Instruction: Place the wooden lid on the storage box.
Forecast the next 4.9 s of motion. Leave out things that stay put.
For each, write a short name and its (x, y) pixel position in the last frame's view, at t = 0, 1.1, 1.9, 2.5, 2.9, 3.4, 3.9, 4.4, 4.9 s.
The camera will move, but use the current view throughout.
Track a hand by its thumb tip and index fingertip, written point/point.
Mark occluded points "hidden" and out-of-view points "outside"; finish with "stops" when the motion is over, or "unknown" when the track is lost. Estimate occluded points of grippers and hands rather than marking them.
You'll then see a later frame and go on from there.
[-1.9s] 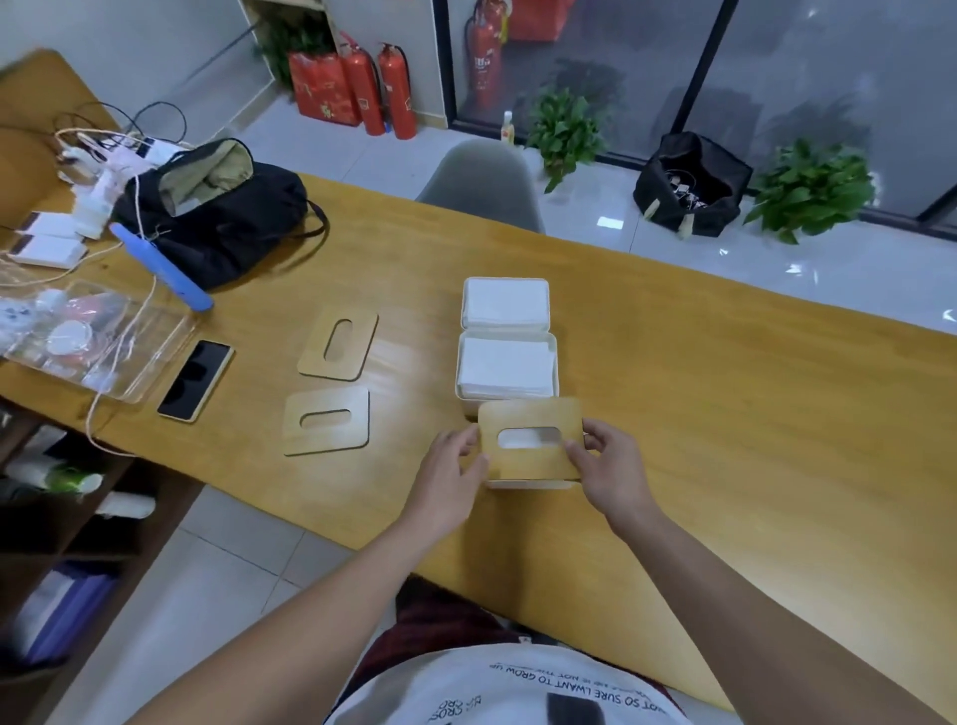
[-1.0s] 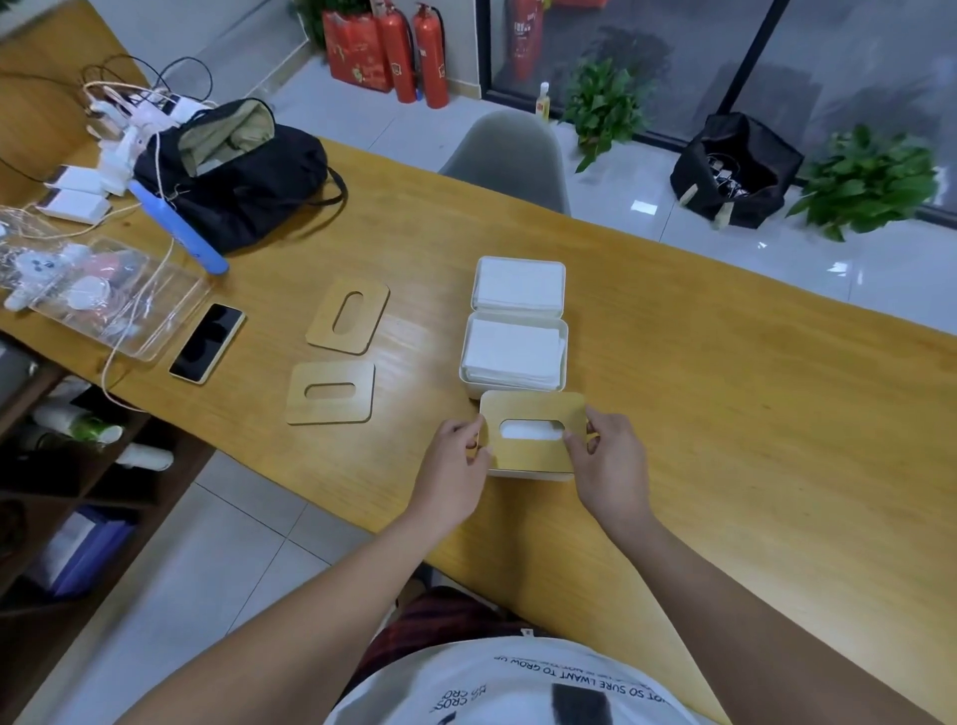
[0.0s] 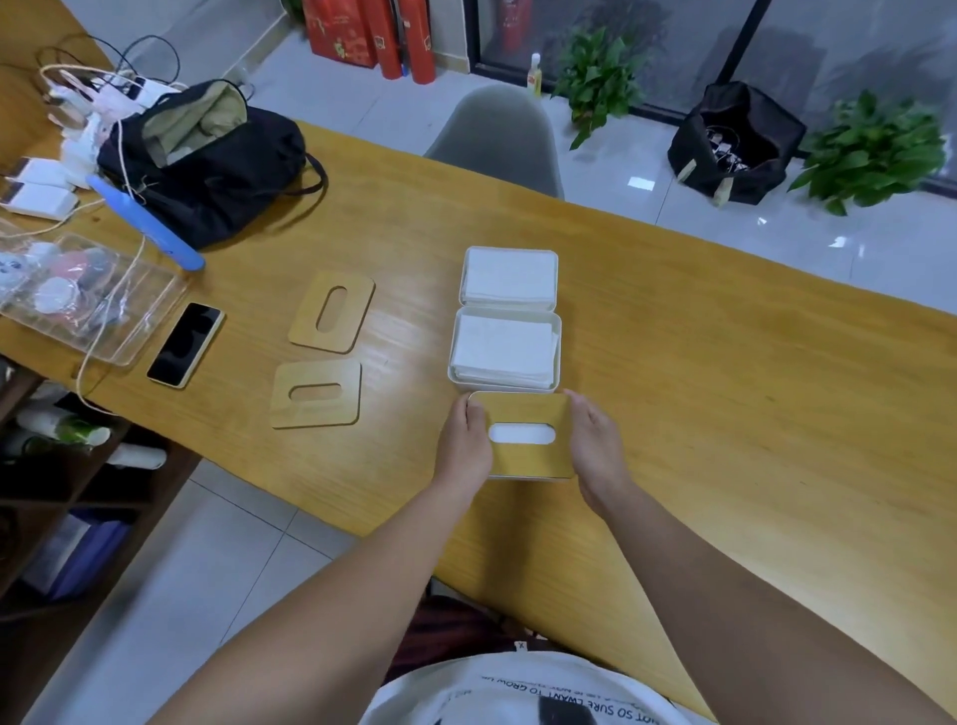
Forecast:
wooden lid with oval slot: (316, 393) (316, 393) (310, 394) (313, 394) (346, 363) (470, 308) (511, 264) (507, 272) (512, 272)
left hand: (470, 400)/(486, 401) (474, 394)/(491, 412) (286, 390)/(273, 375) (280, 393)/(282, 382) (300, 344)/(293, 322) (438, 288)/(433, 248) (453, 244)/(456, 240) (456, 264)/(466, 279) (469, 261)/(468, 249)
right hand: (577, 398)/(550, 391) (574, 391)/(562, 398) (329, 386)/(365, 360) (305, 388)/(353, 364) (350, 369)/(392, 340) (502, 292)/(518, 272) (554, 253)/(556, 252) (547, 265)/(547, 266) (552, 264)/(555, 267)

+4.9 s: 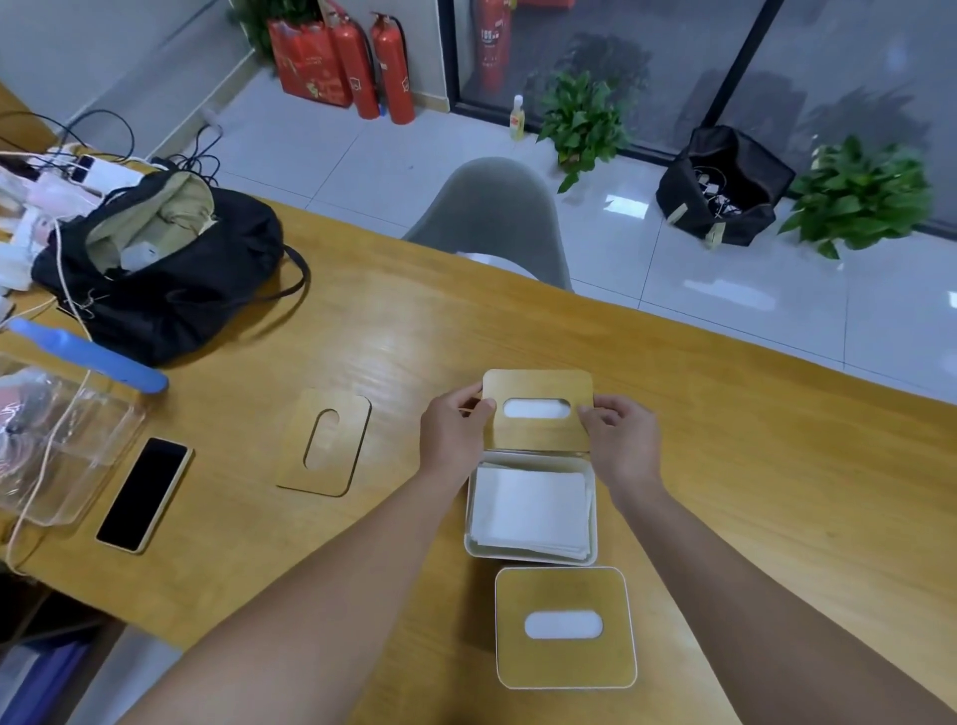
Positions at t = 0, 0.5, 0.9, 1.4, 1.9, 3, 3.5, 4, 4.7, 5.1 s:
wooden lid with oval slot: (323, 441) (323, 441) (323, 441) (323, 441) (323, 441) (323, 441) (323, 441) (323, 441) (326, 454) (377, 471)
left hand: (485, 398)/(483, 379) (477, 392)/(478, 377) (479, 389)/(489, 413) (475, 383)/(475, 358) (490, 360)/(488, 365) (485, 356)/(483, 376) (436, 392)/(428, 372) (301, 469)/(278, 441) (278, 466)/(283, 451) (310, 441)/(331, 429)
right hand: (584, 402)/(587, 403) (598, 417)/(588, 437) (578, 407)/(584, 393) (583, 383)/(585, 367) (589, 379)/(586, 364) (587, 372)/(574, 378) (474, 416)/(485, 390) (330, 473)/(373, 449) (315, 486)/(313, 489) (404, 504)/(447, 469)

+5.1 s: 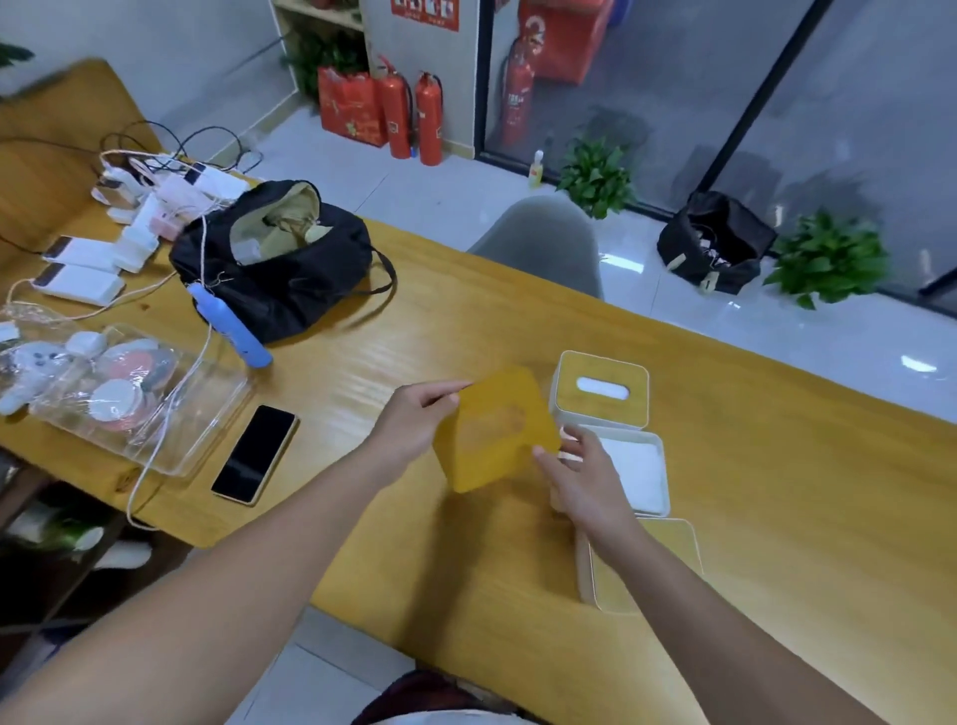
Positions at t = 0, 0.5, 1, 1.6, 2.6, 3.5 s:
wooden lid with oval slot: (495, 428) (598, 459) (622, 469) (613, 466) (604, 468) (598, 463)
left hand: (457, 392)/(475, 383) (576, 420)/(586, 403) (581, 470)/(580, 444) (570, 474)/(581, 477) (560, 442)/(583, 447) (560, 436)/(554, 424)
right hand: (540, 442)/(564, 422) (658, 465)/(647, 464) (675, 478)/(661, 479) (661, 470)/(676, 487) (664, 455)/(663, 449) (660, 454)/(648, 445)

